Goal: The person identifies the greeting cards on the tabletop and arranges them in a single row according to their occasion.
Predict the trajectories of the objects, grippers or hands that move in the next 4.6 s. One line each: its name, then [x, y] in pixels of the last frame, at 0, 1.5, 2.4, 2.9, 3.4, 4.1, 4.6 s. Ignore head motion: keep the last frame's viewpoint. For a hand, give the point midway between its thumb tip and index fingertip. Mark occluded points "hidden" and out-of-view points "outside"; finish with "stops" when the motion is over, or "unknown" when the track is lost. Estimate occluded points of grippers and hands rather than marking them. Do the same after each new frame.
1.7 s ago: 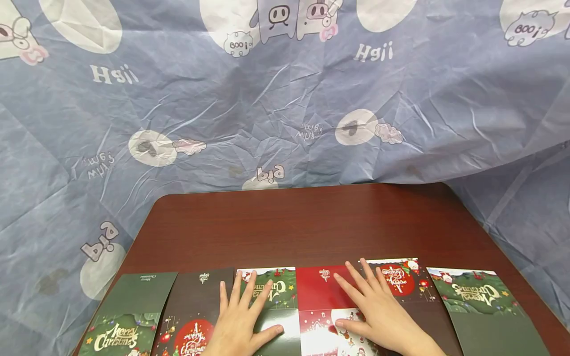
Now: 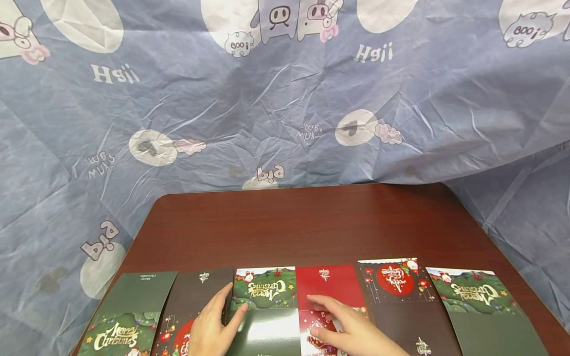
green Christmas card: [265, 310] [264, 311] [267, 306] [268, 303] [265, 299] [254, 291] [248, 282]
left hand: [245, 293] [244, 299] [240, 299] [241, 297] [239, 297] [227, 286] [219, 275]
right hand: [316, 315] [304, 309] [307, 304] [308, 301] [306, 295] [297, 288] [290, 279]

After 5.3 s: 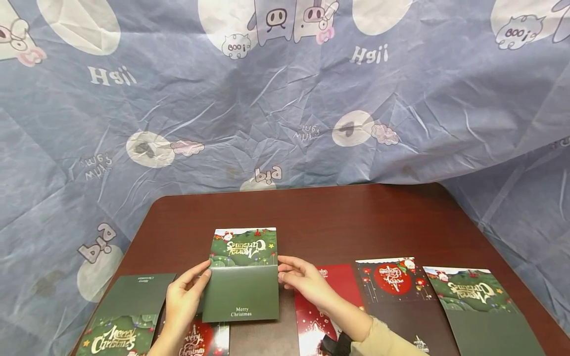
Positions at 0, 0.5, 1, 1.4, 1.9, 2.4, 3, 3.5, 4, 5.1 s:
green Christmas card: [243, 271] [240, 263] [237, 255] [231, 250] [227, 246] [221, 241] [216, 240] [211, 239] [207, 239] [187, 231]
left hand: [215, 266] [213, 260] [210, 251] [205, 247] [201, 243] [196, 235] [192, 234] [189, 234] [184, 231] [165, 228]
right hand: [284, 267] [281, 260] [275, 252] [269, 247] [263, 242] [259, 238] [252, 237] [247, 236] [245, 245] [240, 262]

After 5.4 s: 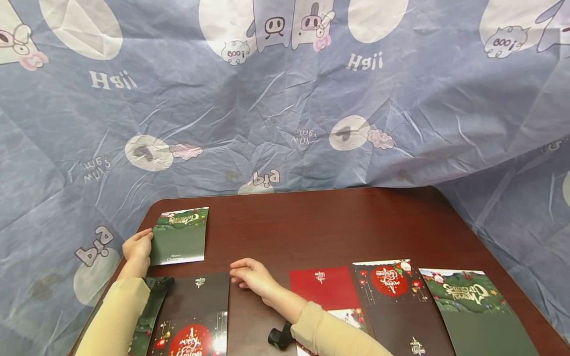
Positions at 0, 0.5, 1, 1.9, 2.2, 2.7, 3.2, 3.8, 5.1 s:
green Christmas card: [180, 233] [177, 232] [174, 230] stops
left hand: [156, 232] [153, 230] [150, 228] [143, 226] [143, 227] [151, 233] [165, 240] [174, 260] [170, 303]
right hand: [236, 271] [236, 281] [234, 293] [234, 313] stops

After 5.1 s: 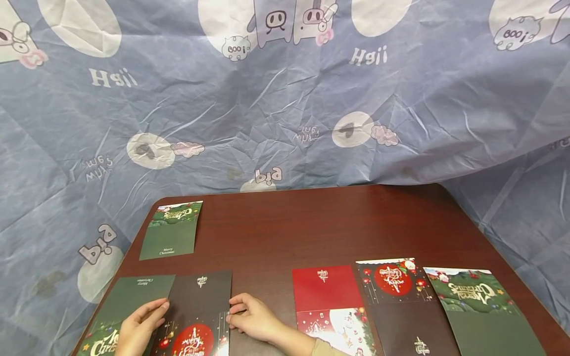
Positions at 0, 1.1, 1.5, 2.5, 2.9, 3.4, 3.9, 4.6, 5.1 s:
dark Christmas card with red circle: [196, 313] [199, 313] [200, 310] [204, 298] [209, 288] [216, 276] [220, 263] [224, 252] [224, 248]
left hand: [173, 301] [175, 304] [172, 298] [172, 285] [179, 275] [187, 266] [197, 254] [200, 245] [203, 242]
right hand: [233, 314] [236, 310] [238, 305] [243, 286] [249, 277] [254, 266] [257, 254] [260, 245] [258, 243]

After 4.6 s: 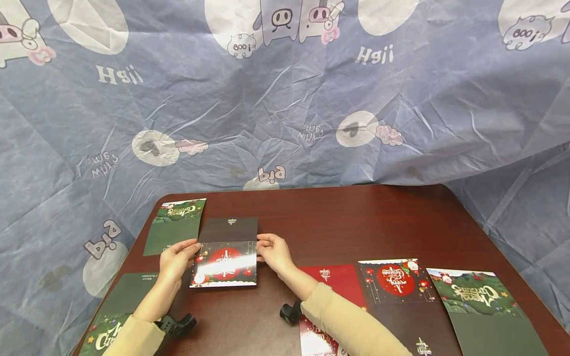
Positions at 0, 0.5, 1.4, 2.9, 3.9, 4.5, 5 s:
dark Christmas card with red circle: [227, 249] [227, 246] [229, 238] [226, 226] stops
left hand: [204, 242] [206, 239] [208, 233] [205, 224] [202, 218] [206, 222] [222, 229]
right hand: [262, 243] [261, 241] [260, 233] [257, 227] [253, 227] [259, 232] [260, 233]

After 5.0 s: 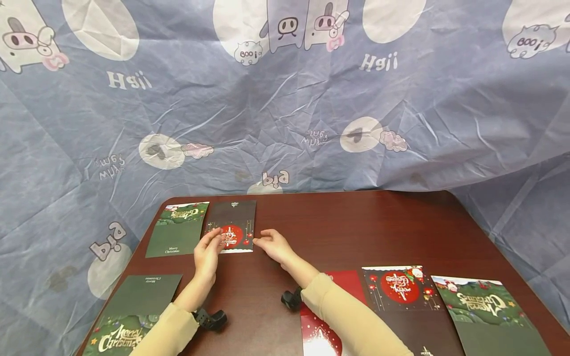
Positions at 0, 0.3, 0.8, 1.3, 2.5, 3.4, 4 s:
left hand: [226, 233] [235, 239] [244, 250] [255, 261] [276, 284] [284, 294] [290, 299]
right hand: [264, 237] [266, 239] [277, 246] [286, 254] [330, 275] [363, 288] [376, 294]

